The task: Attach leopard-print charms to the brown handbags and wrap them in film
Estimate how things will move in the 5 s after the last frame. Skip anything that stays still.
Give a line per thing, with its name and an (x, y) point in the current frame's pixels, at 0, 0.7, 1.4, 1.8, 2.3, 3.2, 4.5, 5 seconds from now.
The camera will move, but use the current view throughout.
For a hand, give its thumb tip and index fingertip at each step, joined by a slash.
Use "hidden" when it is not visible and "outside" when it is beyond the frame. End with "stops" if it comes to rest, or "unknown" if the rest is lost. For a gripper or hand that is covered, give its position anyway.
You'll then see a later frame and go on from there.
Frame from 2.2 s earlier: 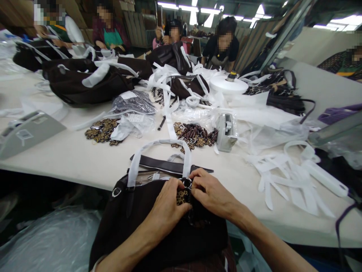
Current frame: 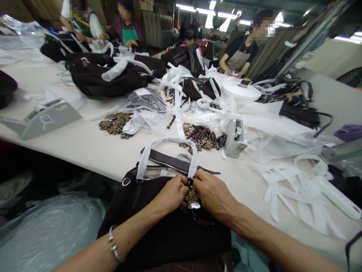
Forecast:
leopard-print charm with metal ring and braided cord: (192, 199) (198, 198) (199, 202) (197, 200) (196, 200) (192, 196) (192, 199) (190, 196)
left hand: (189, 190)/(190, 186) (194, 190)/(192, 192) (198, 195)/(197, 192) (198, 193)/(196, 188) (201, 192)/(196, 190) (196, 182)/(192, 187) (195, 185)/(191, 192) (191, 184)/(189, 176)
right hand: (198, 186)/(197, 190) (198, 183)/(198, 189) (202, 185)/(200, 192) (204, 181)/(203, 185) (204, 185)/(201, 189) (201, 191)/(204, 186) (199, 194)/(202, 187) (201, 190)/(199, 184)

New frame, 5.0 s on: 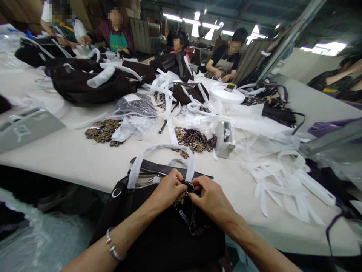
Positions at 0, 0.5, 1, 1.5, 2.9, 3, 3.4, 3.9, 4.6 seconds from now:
leopard-print charm with metal ring and braided cord: (184, 201) (185, 201) (184, 201) (185, 202) (184, 210) (183, 213) (187, 216) (182, 217) (192, 224)
left hand: (185, 188)/(182, 181) (186, 188)/(185, 181) (188, 188)/(185, 182) (187, 189)/(186, 184) (188, 196)/(183, 187) (188, 198)/(182, 189) (190, 210)/(185, 211) (189, 206)/(188, 211) (190, 207)/(186, 210)
right hand: (195, 194)/(192, 187) (195, 192)/(191, 187) (194, 195)/(192, 191) (194, 194)/(192, 192) (194, 200)/(192, 196) (194, 202)/(191, 198) (195, 212)/(189, 210) (188, 216)/(187, 208) (196, 198)/(197, 215)

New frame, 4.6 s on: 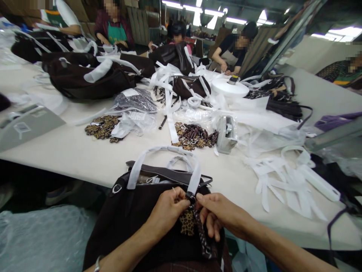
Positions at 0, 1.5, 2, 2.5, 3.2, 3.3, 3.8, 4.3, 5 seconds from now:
leopard-print charm with metal ring and braided cord: (191, 220) (190, 221) (190, 219) (189, 217) (199, 225) (198, 223) (198, 217) (210, 214) (210, 203)
left hand: (190, 203)/(186, 206) (192, 202)/(191, 206) (189, 199)/(190, 208) (192, 198)/(189, 208) (194, 208)/(205, 210) (195, 207)/(206, 209) (198, 197)/(199, 198) (189, 202)/(198, 201) (191, 187)/(189, 188)
right hand: (195, 195)/(196, 211) (201, 203)/(204, 219) (201, 204)/(198, 213) (197, 208)/(198, 217) (199, 210)/(203, 213) (198, 209)/(202, 211) (201, 191)/(201, 203) (195, 205)/(201, 210) (197, 201)/(204, 202)

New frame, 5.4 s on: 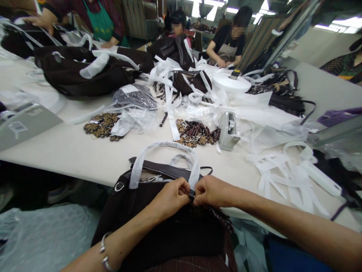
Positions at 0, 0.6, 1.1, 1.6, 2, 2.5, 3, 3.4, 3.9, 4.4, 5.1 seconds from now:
leopard-print charm with metal ring and braided cord: (207, 209) (204, 218) (202, 222) (205, 216) (199, 215) (194, 205) (191, 198) (186, 198) (184, 197) stops
left hand: (187, 199)/(190, 194) (191, 204)/(185, 196) (195, 208)/(188, 204) (205, 221)/(205, 210) (200, 225)/(193, 209) (188, 206)/(195, 200) (184, 199)/(187, 199) (177, 195)/(181, 191) (183, 193)/(184, 189) stops
right hand: (196, 204)/(202, 203) (195, 205)/(198, 208) (193, 207)/(198, 218) (200, 202)/(202, 210) (200, 206)/(199, 208) (203, 212)/(207, 203) (206, 191)/(208, 191) (273, 148)/(273, 151) (191, 202)/(182, 189) (193, 197)/(185, 184) (197, 196)/(187, 182)

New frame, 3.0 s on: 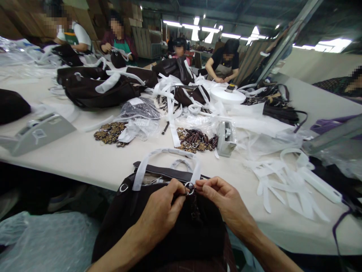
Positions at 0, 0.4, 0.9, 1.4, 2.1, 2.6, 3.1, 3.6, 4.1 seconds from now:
leopard-print charm with metal ring and braided cord: (189, 195) (185, 195) (183, 193) (183, 191) (184, 194) (182, 197) (181, 206) (177, 205) (178, 207)
left hand: (183, 196)/(185, 196) (177, 192)/(180, 189) (182, 190)/(183, 186) (184, 189)/(184, 185) (184, 190)/(184, 187) (187, 192)/(185, 188) (187, 191)/(184, 194) (184, 189)/(179, 195) (187, 190)/(182, 197)
right hand: (202, 189)/(204, 190) (258, 150)/(259, 153) (189, 199)/(181, 187) (191, 195)/(184, 183) (195, 194)/(186, 181) (196, 185)/(189, 181) (190, 184)/(190, 191) (188, 197)/(185, 186) (192, 194)/(186, 185)

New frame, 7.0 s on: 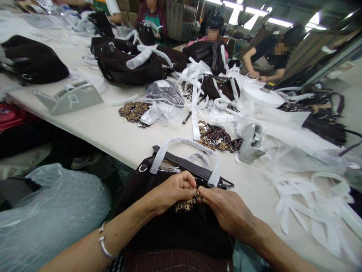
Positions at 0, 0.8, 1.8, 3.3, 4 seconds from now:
leopard-print charm with metal ring and braided cord: (188, 203) (189, 196) (211, 196) (221, 196) (222, 192)
left hand: (201, 193)/(194, 187) (198, 192)/(195, 185) (209, 196)/(208, 191) (220, 188)/(216, 192) (228, 183)/(225, 185)
right hand: (210, 203)/(199, 191) (208, 199)/(197, 190) (232, 204)/(225, 199) (225, 192)/(223, 179) (223, 187)/(208, 189)

